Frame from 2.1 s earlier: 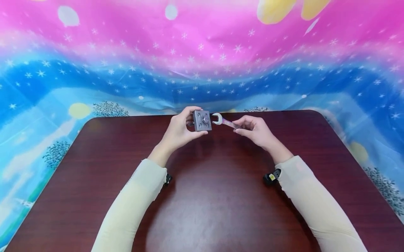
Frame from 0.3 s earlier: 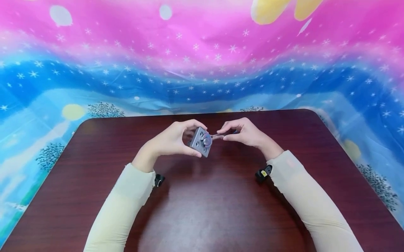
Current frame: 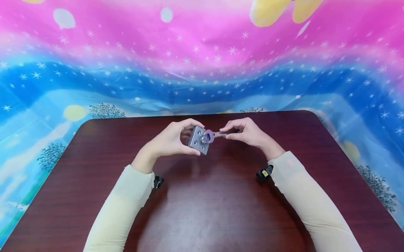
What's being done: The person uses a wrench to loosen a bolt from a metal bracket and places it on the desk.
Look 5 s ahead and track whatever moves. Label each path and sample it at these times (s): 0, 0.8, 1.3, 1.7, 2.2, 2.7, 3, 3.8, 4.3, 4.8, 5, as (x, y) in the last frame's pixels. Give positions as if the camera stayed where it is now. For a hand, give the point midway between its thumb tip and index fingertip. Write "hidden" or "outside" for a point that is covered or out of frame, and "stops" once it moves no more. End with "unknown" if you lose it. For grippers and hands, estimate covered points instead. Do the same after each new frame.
silver combination wrench: (232, 134) (225, 137) (219, 139) (218, 137) (225, 140) (230, 145) (237, 141) (241, 140) stops
square gray metal bracket: (200, 140) (194, 117) (195, 117) (195, 117) (199, 132) (202, 150) (201, 146) (198, 131) (198, 129) (200, 126) (201, 125)
silver hex bolt: (204, 140) (198, 116) (199, 116) (198, 116) (202, 132) (206, 150) (204, 147) (200, 131) (200, 129) stops
left hand: (204, 142) (198, 118) (199, 117) (199, 117) (203, 134) (207, 151) (205, 147) (202, 132) (203, 129) (204, 126) (205, 125)
right hand: (225, 134) (221, 133) (215, 135) (214, 134) (220, 138) (223, 145) (230, 142) (236, 142) (237, 143) (236, 142) (234, 138)

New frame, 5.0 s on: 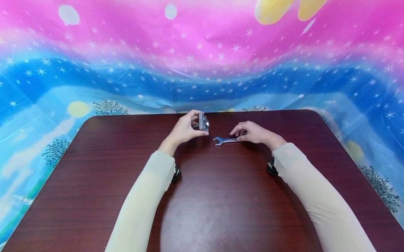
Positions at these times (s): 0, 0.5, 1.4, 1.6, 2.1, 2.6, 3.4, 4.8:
right hand: (236, 137) (218, 124) (211, 120) (212, 119) (210, 120) (211, 120) (208, 122) (208, 123)

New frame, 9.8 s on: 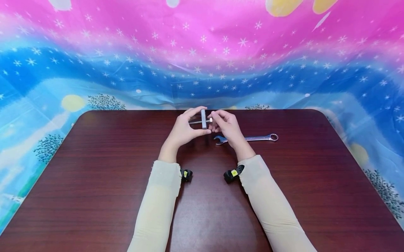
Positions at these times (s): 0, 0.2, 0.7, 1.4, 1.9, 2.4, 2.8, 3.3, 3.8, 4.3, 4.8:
right hand: (212, 115) (210, 117) (212, 116) (211, 118) (214, 117) (212, 119) (214, 121) (212, 121) (212, 123) (212, 125) (214, 121)

